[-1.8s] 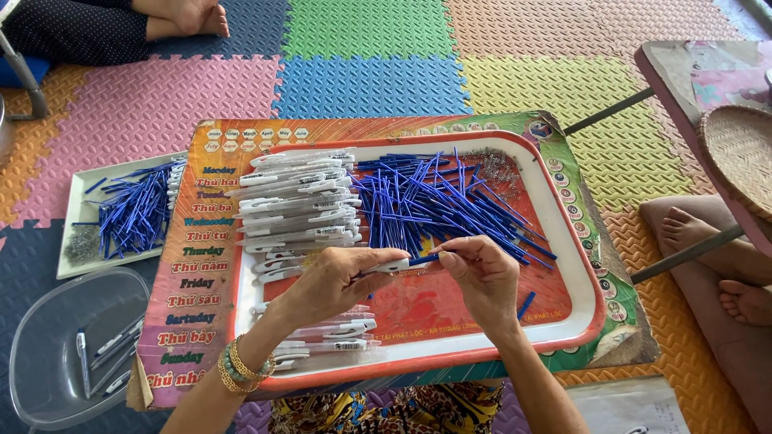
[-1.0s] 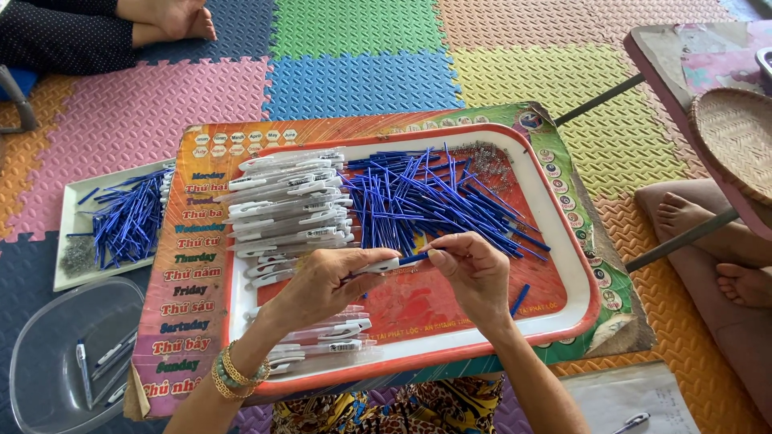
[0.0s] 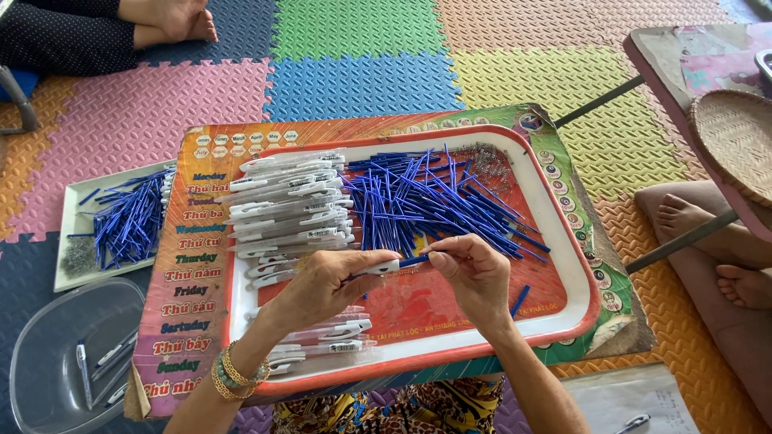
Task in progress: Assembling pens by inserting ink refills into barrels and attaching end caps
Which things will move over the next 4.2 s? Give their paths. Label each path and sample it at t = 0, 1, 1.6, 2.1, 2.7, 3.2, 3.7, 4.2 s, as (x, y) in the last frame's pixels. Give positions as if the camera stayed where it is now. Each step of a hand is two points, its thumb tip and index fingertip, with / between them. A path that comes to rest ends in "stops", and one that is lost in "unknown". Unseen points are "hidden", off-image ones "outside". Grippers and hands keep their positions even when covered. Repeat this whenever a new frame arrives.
white and clear pen barrel: (365, 271) (363, 282) (364, 286) (364, 287) (368, 288) (368, 286) (368, 282) (361, 277)
blue pen plunger cap: (416, 259) (418, 270) (416, 277) (416, 278) (419, 275) (419, 274) (420, 271) (430, 262)
left hand: (382, 278)/(398, 252) (380, 287)/(401, 266) (386, 289)/(406, 269) (384, 292)/(405, 272) (390, 293)/(412, 269) (390, 290)/(412, 267) (392, 287)/(413, 264) (378, 284)/(388, 267)
right hand: (433, 253)/(434, 245) (441, 262)/(442, 259) (429, 274)/(431, 269) (427, 276)/(428, 271) (432, 273)/(432, 267) (432, 272)/(433, 265) (432, 268)/(432, 261) (456, 255)/(458, 255)

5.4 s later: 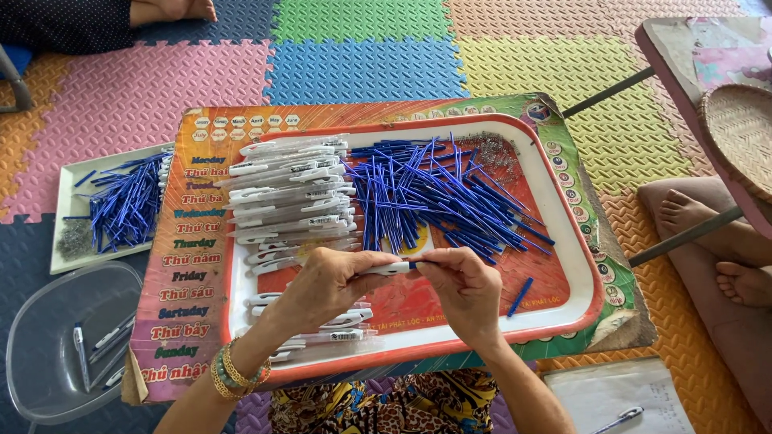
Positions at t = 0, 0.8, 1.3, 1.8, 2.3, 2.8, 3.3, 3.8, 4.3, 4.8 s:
white and clear pen barrel: (374, 271) (105, 219) hidden hidden hidden hidden hidden hidden hidden hidden
thin blue ink refill: hidden hidden hidden (526, 167) (506, 170) (433, 247) (495, 244) (490, 254) (468, 260) (481, 258)
small metal spring: hidden hidden hidden hidden hidden hidden (411, 257) (413, 255) (419, 258) (427, 260)
left hand: (389, 279)/(401, 260) (109, 233)/(107, 208) (108, 279)/(59, 253) (356, 209)/(367, 202) (398, 241)/(405, 233) (434, 273)/(438, 258) (402, 265)/(412, 253) (403, 259)/(409, 242) (407, 262)/(411, 240) (322, 252)/(321, 233)
right hand: (421, 266)/(424, 257) (488, 237)/(485, 221) (476, 228)/(483, 212) (528, 190)/(532, 183) (519, 191)/(522, 188) (442, 268)/(442, 264) (474, 252)/(476, 243) (470, 256)/(475, 253) (448, 258)/(453, 259) (460, 258)/(464, 257)

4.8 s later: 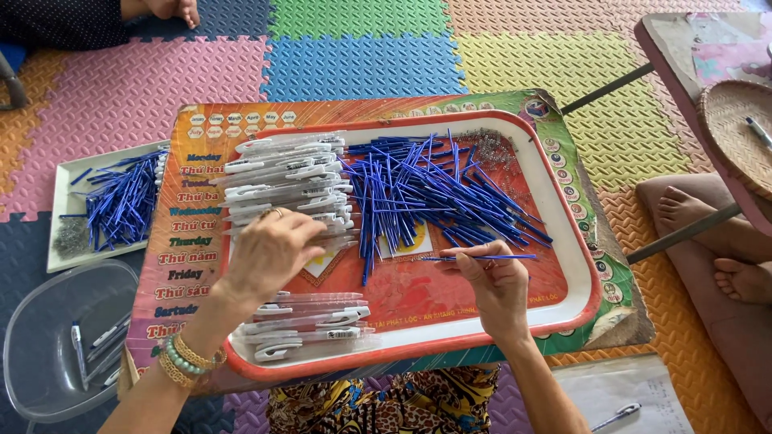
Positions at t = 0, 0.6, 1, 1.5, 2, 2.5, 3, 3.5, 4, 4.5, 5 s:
thin blue ink refill: (480, 257) (454, 262) (454, 275) (459, 286) (464, 263) hidden hidden hidden hidden hidden hidden
white and clear pen barrel: (291, 251) (294, 252) (315, 231) (349, 247) (376, 263) (375, 246) (384, 261) (385, 265) (376, 267) (381, 266) (383, 269)
blue pen plunger cap: hidden hidden hidden hidden hidden hidden (472, 238) (456, 249) (453, 248) (448, 256) (441, 254)
small metal spring: (426, 259) (410, 266) (403, 267) hidden hidden hidden hidden hidden hidden hidden hidden
left hand: (320, 250)/(320, 231) (317, 263)/(321, 250) (302, 223)/(287, 209) (329, 238)/(322, 230) (392, 273)/(401, 255) (385, 252)/(399, 223) (399, 266)/(411, 244) (403, 269)/(417, 250) (394, 268)/(409, 249) (399, 270)/(412, 253) (402, 276)/(409, 257)
right hand: (460, 257)/(463, 255) (431, 265)/(435, 261) (434, 275)/(439, 270) (429, 282)/(435, 277) (415, 265)/(431, 263) (457, 250)/(459, 239) (464, 245)/(461, 236) (441, 255)/(440, 245) (461, 249)/(463, 227) (439, 258)/(436, 245) (452, 250)/(450, 242)

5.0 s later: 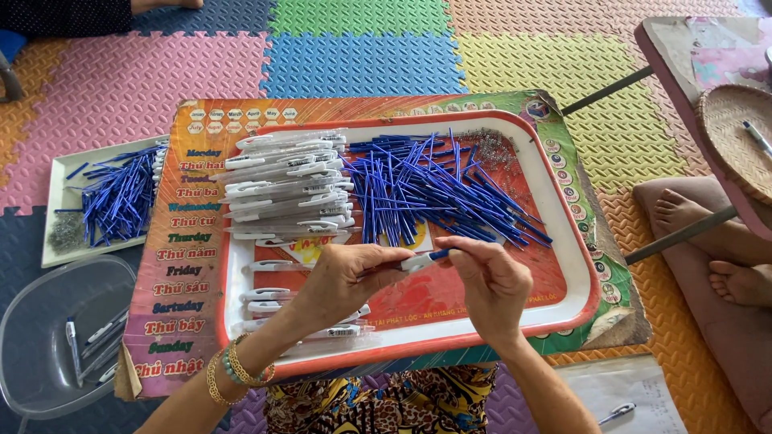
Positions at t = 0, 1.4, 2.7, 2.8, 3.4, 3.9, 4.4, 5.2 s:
white and clear pen barrel: (384, 268) (405, 263) (386, 269) (386, 270) (389, 278) (399, 283) (380, 280) (376, 284)
blue pen plunger cap: (442, 253) (466, 248) (448, 257) (447, 258) (440, 270) (447, 278) (469, 263) (446, 272)
left hand: (402, 275)/(409, 256) (400, 271)/(414, 251) (385, 276)/(399, 258) (385, 277)/(399, 259) (385, 286)/(401, 263) (390, 295)/(406, 269) (375, 289)/(390, 265) (387, 291)/(405, 269)
right hand: (452, 249)/(450, 241) (483, 243)/(468, 241) (465, 255)/(459, 247) (465, 258)/(463, 252) (442, 278)/(436, 260) (453, 295)/(448, 270) (514, 261)/(497, 254) (461, 272)/(456, 261)

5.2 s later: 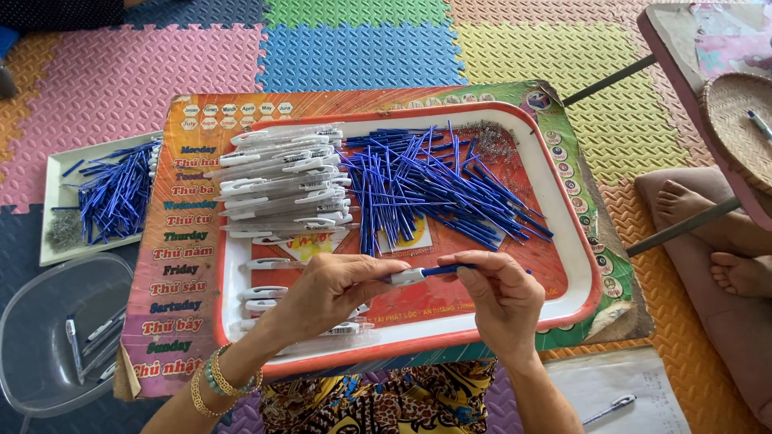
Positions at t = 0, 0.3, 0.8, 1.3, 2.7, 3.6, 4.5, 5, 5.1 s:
white and clear pen barrel: (376, 281) (380, 281) (393, 282) (394, 284) (387, 281) (389, 282) (88, 232) (68, 312) (90, 311)
blue pen plunger cap: (448, 269) (445, 270) (440, 276) (455, 278) (447, 269) (438, 276) (159, 280) (86, 282) (106, 282)
left hand: (388, 288)/(406, 266) (392, 288)/(410, 267) (401, 291)/(417, 265) (407, 301)/(421, 268) (401, 293)/(421, 266) (399, 297)/(412, 269) (97, 249)/(98, 220) (90, 297)/(77, 289) (106, 300)/(79, 282)
right hand: (462, 268)/(458, 257) (453, 272)/(451, 260) (444, 291)/(441, 271) (463, 272)/(462, 274) (455, 273)/(462, 265) (442, 282)/(436, 272) (424, 253)/(416, 237) (428, 209)/(421, 209) (438, 203)/(429, 190)

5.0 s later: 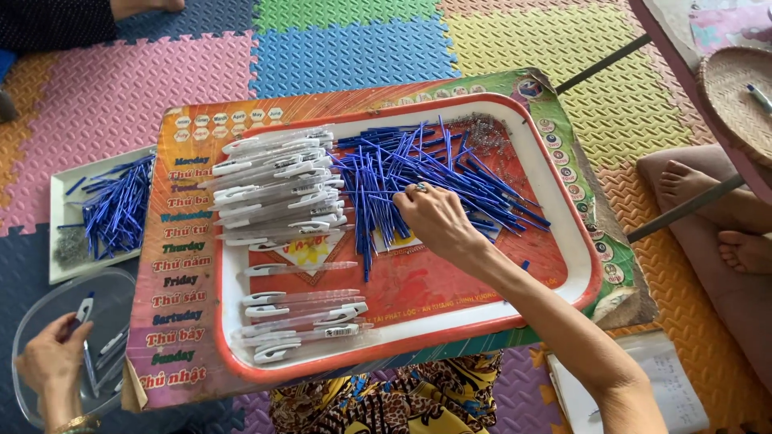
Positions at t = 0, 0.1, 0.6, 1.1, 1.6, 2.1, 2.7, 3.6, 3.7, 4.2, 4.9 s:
white and clear pen barrel: (75, 325) (96, 324) (95, 337) (92, 363) stops
blue pen plunger cap: (90, 295) (110, 295) (94, 319) (63, 366) stops
thin blue ink refill: hidden (408, 191) (503, 175) (425, 240) (458, 242) (464, 242) (447, 247) (448, 236) (447, 234) (485, 236) (464, 250)
white and clear pen barrel: (299, 268) (299, 268) (299, 268) (299, 268) (299, 268) (299, 268) (299, 268) (330, 275) (363, 278) (354, 272) (368, 284)
small metal spring: hidden hidden hidden hidden (396, 263) (397, 255) (397, 256) (397, 248) (394, 244) (432, 246) hidden
left hand: (94, 311)/(81, 303) (110, 312)/(83, 296) (95, 226)/(73, 204) (417, 270)/(424, 248) (388, 266)/(395, 262) (390, 259)/(396, 252) (390, 267)/(393, 256) (314, 310)/(340, 303) (320, 325)/(348, 312) (327, 305)/(325, 292) (345, 302)/(351, 279)
right hand: (417, 204)/(409, 205) (426, 197)/(415, 185) (514, 186)/(521, 181) (435, 264)/(428, 250) (449, 251)/(449, 236) (461, 243)/(470, 236) (443, 245)/(454, 243) (446, 240)/(454, 234) (446, 237)/(453, 231) (482, 237)/(492, 233) (449, 256)/(459, 249)

